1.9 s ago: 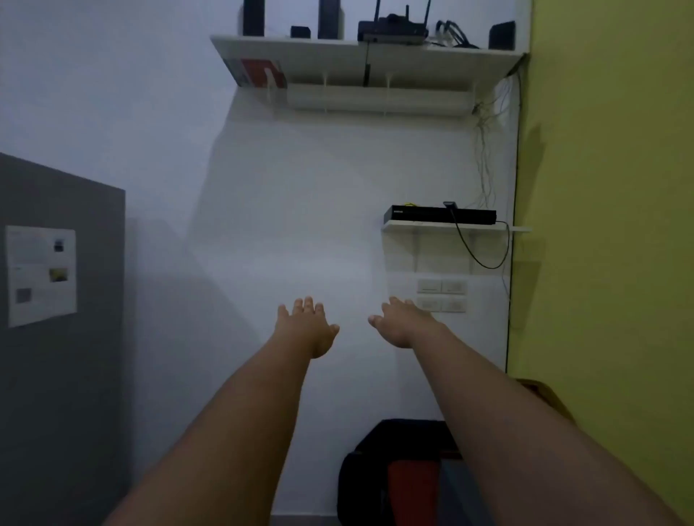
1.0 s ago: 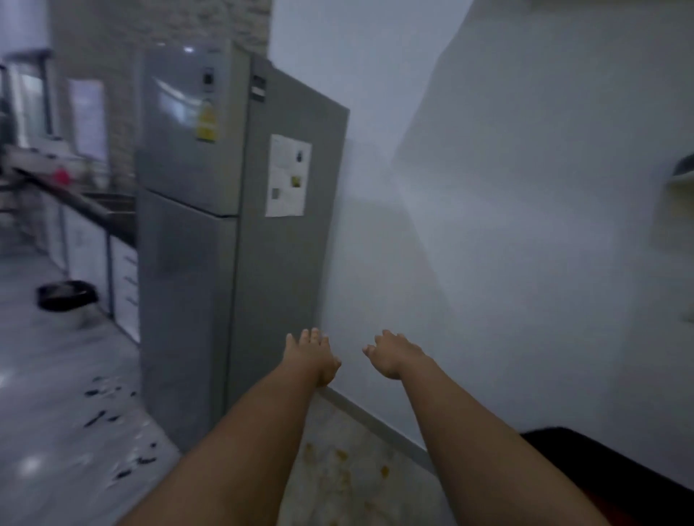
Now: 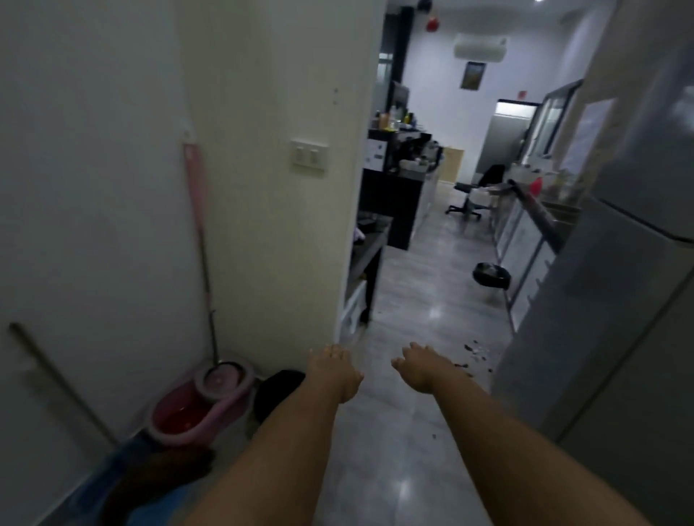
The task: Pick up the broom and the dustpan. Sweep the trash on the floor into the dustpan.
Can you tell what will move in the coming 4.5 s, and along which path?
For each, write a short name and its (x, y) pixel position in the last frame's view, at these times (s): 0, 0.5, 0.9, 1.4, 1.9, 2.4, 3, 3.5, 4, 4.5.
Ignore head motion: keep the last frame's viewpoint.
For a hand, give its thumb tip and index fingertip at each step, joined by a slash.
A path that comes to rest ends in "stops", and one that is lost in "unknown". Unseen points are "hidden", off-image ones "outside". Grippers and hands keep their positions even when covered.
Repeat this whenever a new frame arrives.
straw broom with wooden handle: (108, 436) (108, 436) (108, 436) (108, 436) (86, 418) (95, 421) (113, 445) (151, 434) (294, 466) (461, 469)
blue dustpan with white handle: (121, 477) (121, 477) (121, 477) (121, 477) (93, 466) (99, 468) (105, 483) (118, 487) (242, 499) (380, 487)
left hand: (353, 369)/(334, 345) (188, 380)/(170, 363) (63, 380)/(52, 365) (0, 378)/outside (22, 366)/(24, 365) (34, 367)/(32, 370) (34, 397)/(24, 401) (107, 374)/(98, 375) (244, 381)/(235, 382) (362, 374)/(349, 377)
right hand: (387, 358)/(396, 350) (230, 356)/(247, 350) (118, 359)/(135, 358) (43, 353)/(63, 351) (12, 341)/(29, 351) (37, 339)/(37, 350) (83, 382)/(81, 368) (149, 353)/(138, 339) (303, 377)/(297, 371) (458, 416)/(464, 399)

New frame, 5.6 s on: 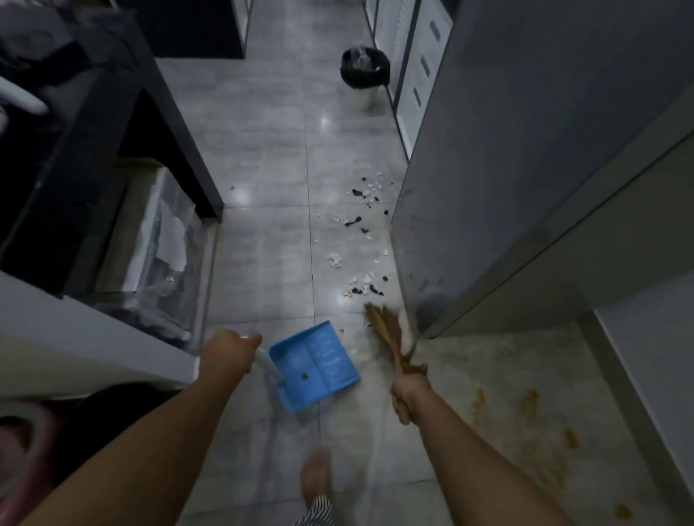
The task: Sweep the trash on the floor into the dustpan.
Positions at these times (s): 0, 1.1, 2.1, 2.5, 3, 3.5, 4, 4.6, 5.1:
straw broom with wooden handle: (396, 352) (398, 349) (382, 288) (377, 245) (351, 234) (341, 229) (323, 216) (334, 224) (299, 218)
blue dustpan with white handle: (311, 367) (305, 368) (298, 330) (298, 271) (291, 246) (263, 231) (248, 220) (248, 223) (239, 221)
black and white trash scraps: (360, 239) (360, 239) (360, 239) (360, 239) (325, 200) (300, 208) (290, 192) (289, 207) (267, 199)
left hand: (256, 335)/(247, 356) (236, 350)/(227, 370) (233, 303)/(231, 325) (254, 252)/(249, 271) (249, 233)/(243, 251) (223, 215)/(220, 233) (208, 196)/(205, 212) (201, 202)/(196, 216) (198, 202)/(196, 214)
right hand: (397, 389)/(396, 384) (438, 395)/(435, 394) (403, 325)/(395, 319) (390, 273)/(384, 267) (379, 260)/(374, 254) (341, 258)/(335, 249) (342, 245)/(335, 237) (332, 245)/(330, 242) (315, 256)/(311, 252)

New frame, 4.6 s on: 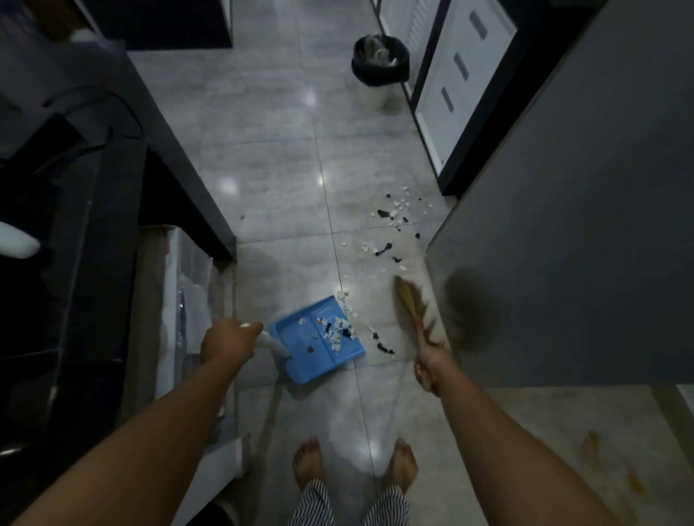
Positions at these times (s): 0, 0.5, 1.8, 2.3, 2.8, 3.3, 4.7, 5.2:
straw broom with wooden handle: (420, 329) (389, 343) (368, 304) (356, 326) (360, 349) (402, 368) (350, 320) (428, 252)
blue dustpan with white handle: (317, 341) (308, 345) (283, 344) (283, 339) (284, 353) (285, 370) (262, 346) (312, 277)
black and white trash scraps: (358, 304) (349, 312) (332, 312) (323, 318) (320, 328) (330, 341) (298, 327) (326, 292)
left hand: (256, 323)/(250, 337) (255, 327)/(251, 339) (213, 332)/(210, 351) (222, 328)/(211, 341) (219, 340)/(211, 352) (215, 346)/(209, 354) (206, 321)/(198, 336) (246, 254)/(240, 276)
right hand: (418, 354)/(422, 358) (422, 402)/(419, 402) (373, 341)/(366, 341) (387, 365)/(383, 368) (386, 394)/(381, 394) (416, 414)/(412, 416) (391, 348)/(388, 352) (439, 281)/(436, 277)

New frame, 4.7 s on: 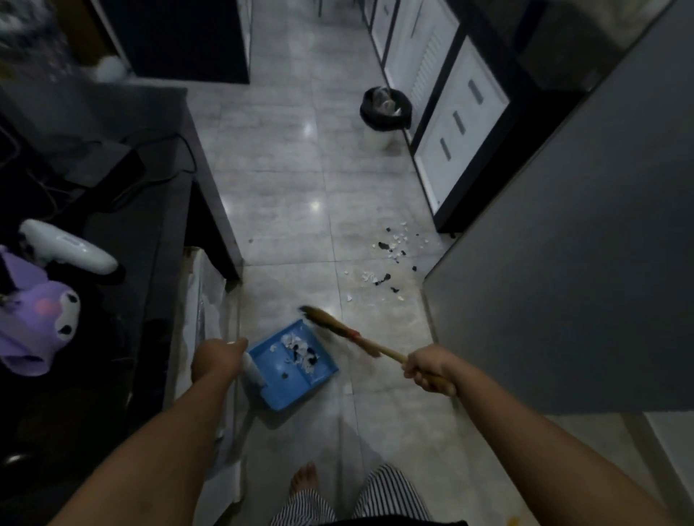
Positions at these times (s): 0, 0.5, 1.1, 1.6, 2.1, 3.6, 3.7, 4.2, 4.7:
straw broom with wooden handle: (373, 345) (438, 288) (388, 265) (384, 232) (357, 243) (364, 222) (355, 219) (331, 222) (386, 176)
blue dustpan with white handle: (291, 365) (335, 304) (332, 261) (316, 235) (303, 237) (296, 254) (290, 249) (284, 235) (318, 202)
black and white trash scraps: (301, 350) (343, 293) (342, 248) (327, 227) (309, 225) (295, 246) (290, 241) (283, 220) (317, 194)
left hand: (243, 340)/(232, 354) (279, 280)/(270, 300) (291, 239)/(285, 253) (274, 214)/(270, 230) (265, 216)/(256, 230) (242, 245)/(237, 261) (248, 247)/(244, 260) (263, 249)/(264, 251) (302, 199)/(301, 195)
right hand: (409, 371)/(408, 375) (447, 314)/(445, 310) (413, 292)/(412, 290) (389, 258)/(386, 253) (386, 273)/(384, 272) (379, 247)/(377, 243) (368, 243)/(366, 238) (357, 239)/(354, 237) (393, 203)/(390, 197)

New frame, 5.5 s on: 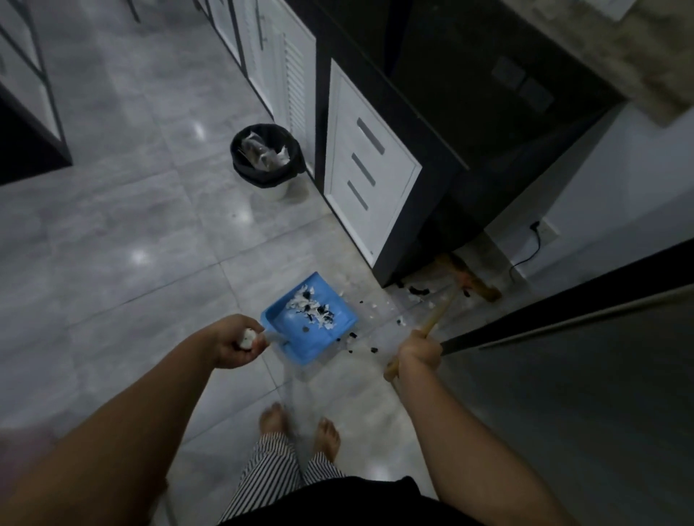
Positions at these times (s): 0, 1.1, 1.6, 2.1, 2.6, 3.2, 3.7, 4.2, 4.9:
straw broom with wooden handle: (447, 304) hidden hidden (369, 322) (350, 317) (328, 330) (298, 353) (356, 351) (313, 332)
blue dustpan with white handle: (309, 319) (345, 224) (338, 237) (254, 291) (234, 330) (240, 333) (244, 342) (235, 343) (222, 348)
black and white trash scraps: (312, 308) (345, 233) (339, 243) (293, 296) (278, 319) (272, 321) (255, 330) (250, 331) (232, 333)
left hand: (263, 331)/(269, 340) (295, 219)/(301, 231) (278, 233)/(281, 248) (190, 288)/(195, 301) (170, 324)/(173, 341) (180, 333)/(182, 348) (184, 342)/(186, 356) (163, 343)/(164, 359) (151, 349)/(155, 364)

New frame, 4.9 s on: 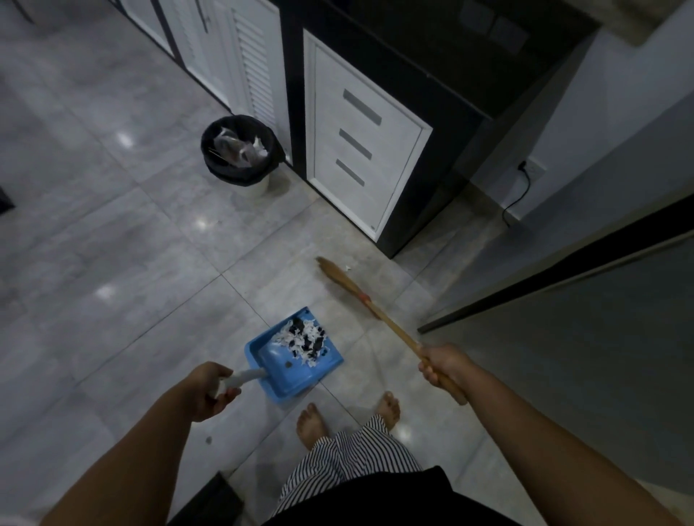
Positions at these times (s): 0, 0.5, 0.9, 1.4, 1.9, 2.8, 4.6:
straw broom with wooden handle: (382, 316) (353, 344) (380, 294) (365, 329) (385, 319) (340, 330) outside
blue dustpan with white handle: (293, 356) (286, 359) (287, 353) (282, 356) (276, 365) (260, 393) outside
black and white trash scraps: (303, 338) (294, 339) (292, 335) (292, 335) (284, 344) (254, 385) outside
left hand: (227, 377)/(232, 390) (219, 386)/(224, 399) (215, 389)/(222, 401) (210, 397)/(217, 410) (204, 405)/(213, 417) (204, 442)/(214, 447) outside
right hand: (421, 349)/(418, 360) (389, 368)/(388, 380) (414, 318)/(411, 328) (394, 362)/(396, 369) (422, 348)/(419, 360) (388, 330)/(390, 344) outside

